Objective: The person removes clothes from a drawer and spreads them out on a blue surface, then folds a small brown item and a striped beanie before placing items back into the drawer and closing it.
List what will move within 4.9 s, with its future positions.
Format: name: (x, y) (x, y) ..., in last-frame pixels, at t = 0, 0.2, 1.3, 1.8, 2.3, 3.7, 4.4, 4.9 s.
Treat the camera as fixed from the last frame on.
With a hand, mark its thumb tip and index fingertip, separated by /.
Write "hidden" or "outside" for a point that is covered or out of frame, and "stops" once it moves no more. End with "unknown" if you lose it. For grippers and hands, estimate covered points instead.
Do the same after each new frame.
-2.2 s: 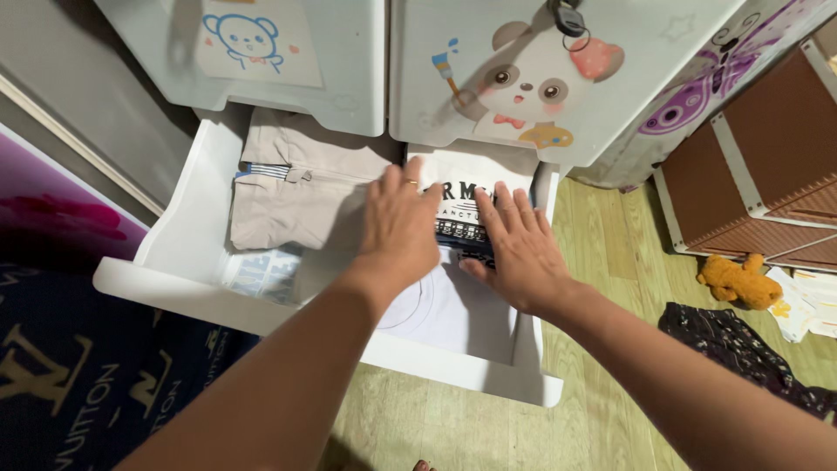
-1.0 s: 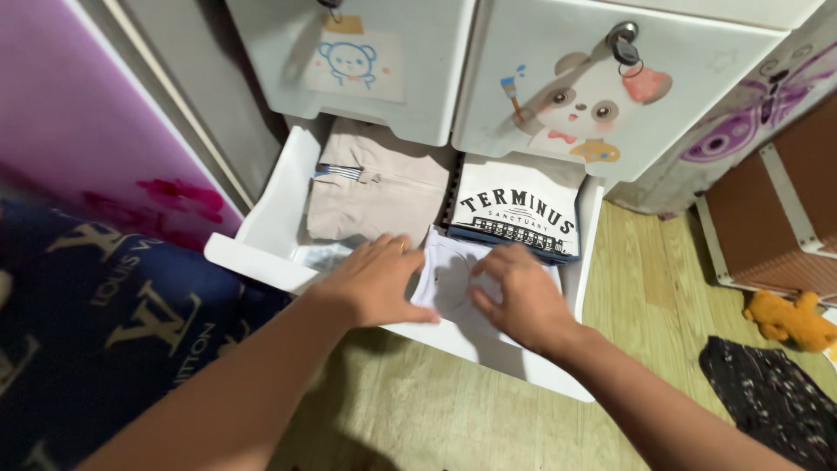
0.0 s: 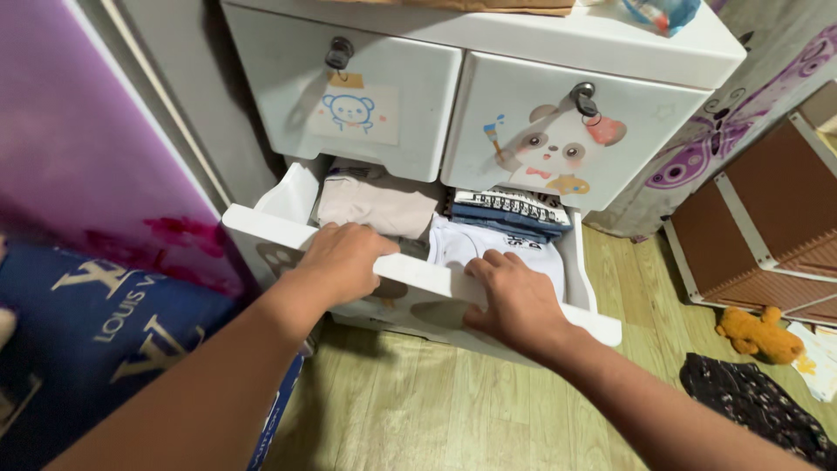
white plastic drawer with paw print front: (418, 281) (424, 263) (431, 238) (435, 240) (453, 283) stops
left hand: (368, 275)/(391, 263) (378, 254)/(397, 238) (399, 221)/(406, 197) (381, 255)/(383, 210) (341, 282)/(337, 263) outside outside unknown
right hand: (472, 313)/(474, 275) (479, 291)/(476, 253) (505, 231)/(485, 217) (516, 263)/(511, 214) (388, 287)/(390, 255) outside outside outside

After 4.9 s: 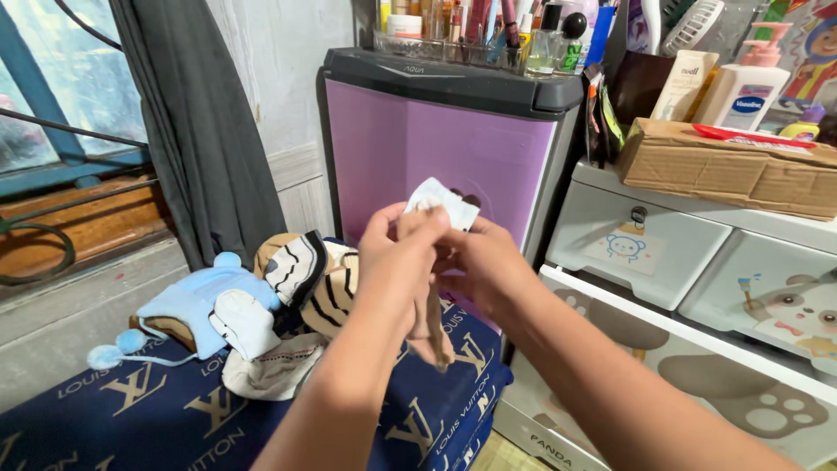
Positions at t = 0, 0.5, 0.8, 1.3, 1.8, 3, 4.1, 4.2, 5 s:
white sock with animal face: (442, 205) (452, 207) (465, 220) (459, 297) (505, 325) hidden (423, 346) stops
white sock with animal face: (245, 322) (245, 322) (245, 322) (245, 322) (254, 316) (423, 313) (338, 457) stops
brown sock with cartoon eyes: (426, 307) (365, 256) (293, 228) (330, 288) (308, 338) stops
left hand: (437, 219)/(415, 211) (351, 204)/(342, 200) (294, 187)/(291, 188) (306, 234)/(309, 236) (269, 339)/(266, 331) (414, 348)/(426, 327) (269, 456)/(289, 437) (265, 449)/(278, 424) outside/(271, 419)
right hand: (437, 223)/(431, 229) (476, 192)/(470, 204) (491, 181)/(480, 192) (472, 260)/(466, 269) (502, 276)/(501, 279) (461, 262)/(465, 241) (423, 443)/(423, 440) (425, 443)/(429, 432) outside/(418, 417)

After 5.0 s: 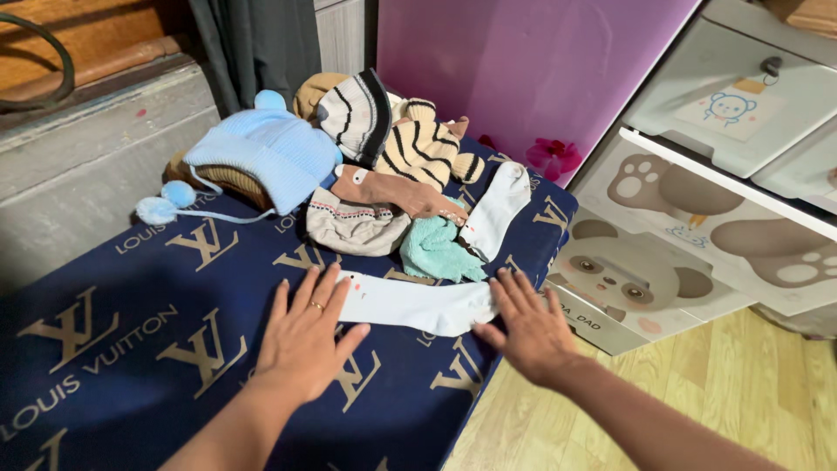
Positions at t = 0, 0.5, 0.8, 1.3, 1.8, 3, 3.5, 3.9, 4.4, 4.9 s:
white sock with animal face: (497, 209) (497, 209) (497, 209) (497, 209) (511, 203) (422, 292) (415, 299) (417, 304) (418, 296) (418, 296)
left hand: (363, 324)/(344, 272) (397, 232)/(414, 207) (400, 218)/(415, 196) (465, 205)/(454, 199) (498, 219)/(495, 210) (352, 272)/(345, 249) (332, 281)/(329, 256) (330, 282)/(333, 260) (418, 303)/(409, 274) (375, 294)/(363, 268)
right hand: (475, 325)/(491, 275) (463, 330)/(456, 292) (478, 327)/(476, 284) (474, 329)/(474, 283) (475, 330)/(474, 288) (497, 287)/(495, 274) (487, 295)/(490, 282) (488, 308)/(495, 290) (423, 339)/(420, 285) (477, 311)/(467, 281)

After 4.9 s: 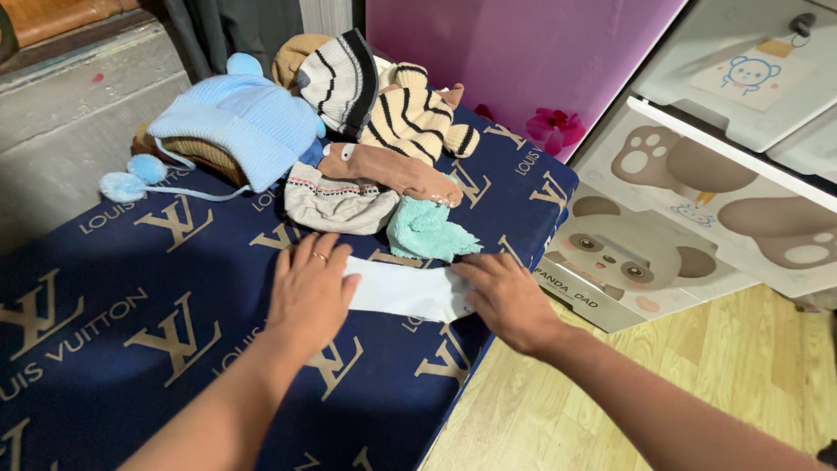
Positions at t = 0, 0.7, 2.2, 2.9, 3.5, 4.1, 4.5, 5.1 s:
white sock with animal face: (403, 289) (374, 279) (435, 290) (506, 224) (519, 185) stops
white sock with animal face: (403, 297) (373, 287) (435, 298) (506, 230) (516, 191) stops
left hand: (359, 278)/(346, 251) (335, 259)/(327, 232) (419, 285)/(396, 268) (463, 202)/(459, 196) (411, 193)/(417, 182) (406, 113)/(405, 100) (395, 102)/(387, 112) outside
right hand: (466, 296)/(458, 264) (413, 326)/(412, 268) (460, 286)/(473, 254) (540, 227)/(532, 226) (540, 193)/(564, 184) (482, 242)/(505, 188) (485, 249)/(504, 190) (483, 245)/(497, 198)

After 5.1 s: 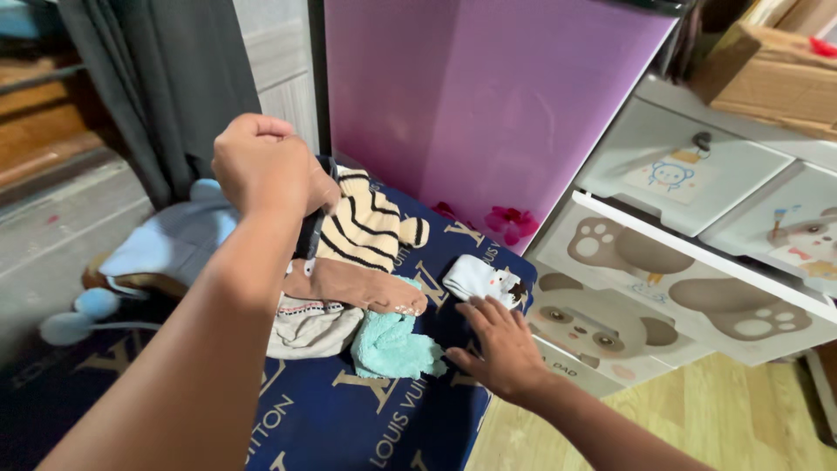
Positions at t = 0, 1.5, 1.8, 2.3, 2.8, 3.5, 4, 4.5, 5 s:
brown sock with cartoon eyes: (318, 190) (468, 426) outside outside outside outside outside stops
left hand: (285, 148)/(290, 135) (288, 340)/(302, 293) (309, 313)/(312, 293) (420, 403)/(354, 292) (392, 405)/(392, 387) (305, 436)/(289, 396) outside/(324, 412) outside/(323, 417) (349, 293)/(335, 282)
right hand: (451, 354)/(461, 303) (604, 313)/(573, 281) (452, 402)/(448, 338) (415, 296)/(408, 279) (477, 288)/(479, 280) (411, 444)/(418, 397) outside/(442, 401) (404, 470)/(417, 403) (425, 452)/(438, 392)

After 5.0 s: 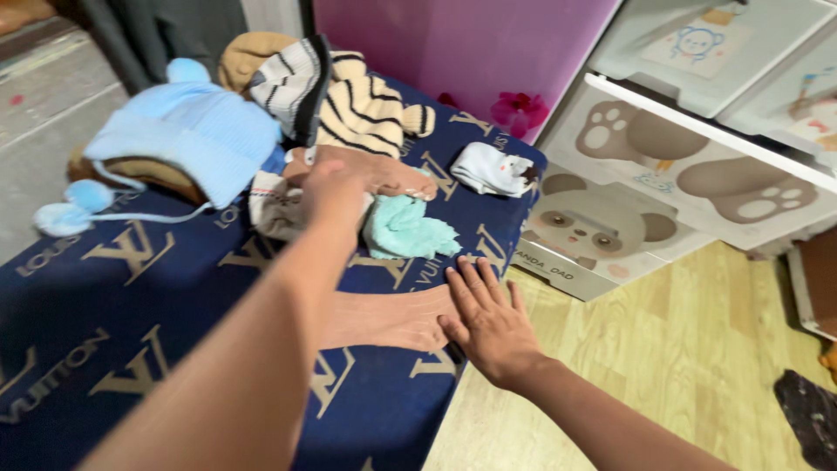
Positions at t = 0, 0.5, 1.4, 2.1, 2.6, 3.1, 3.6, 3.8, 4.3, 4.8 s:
brown sock with cartoon eyes: (366, 171) (380, 140) (420, 234) (425, 251) (416, 250) (383, 281) (376, 315) (387, 306) stops
left hand: (358, 174)/(342, 166) (361, 111)/(350, 110) (399, 213)/(378, 167) (384, 204)/(373, 190) (348, 222)/(355, 207) (277, 268)/(259, 237) (287, 307)/(277, 298) (294, 299)/(286, 283) (316, 314)/(281, 278) (378, 335)/(358, 285)
right hand: (443, 319)/(453, 269) (442, 319)/(454, 267) (464, 220)/(454, 219) (453, 269)/(446, 249) (485, 250)/(486, 236) (477, 280)/(476, 270) (460, 291)/(460, 275) (473, 283)/(474, 267) (486, 282)/(485, 260) (400, 353)/(410, 287)

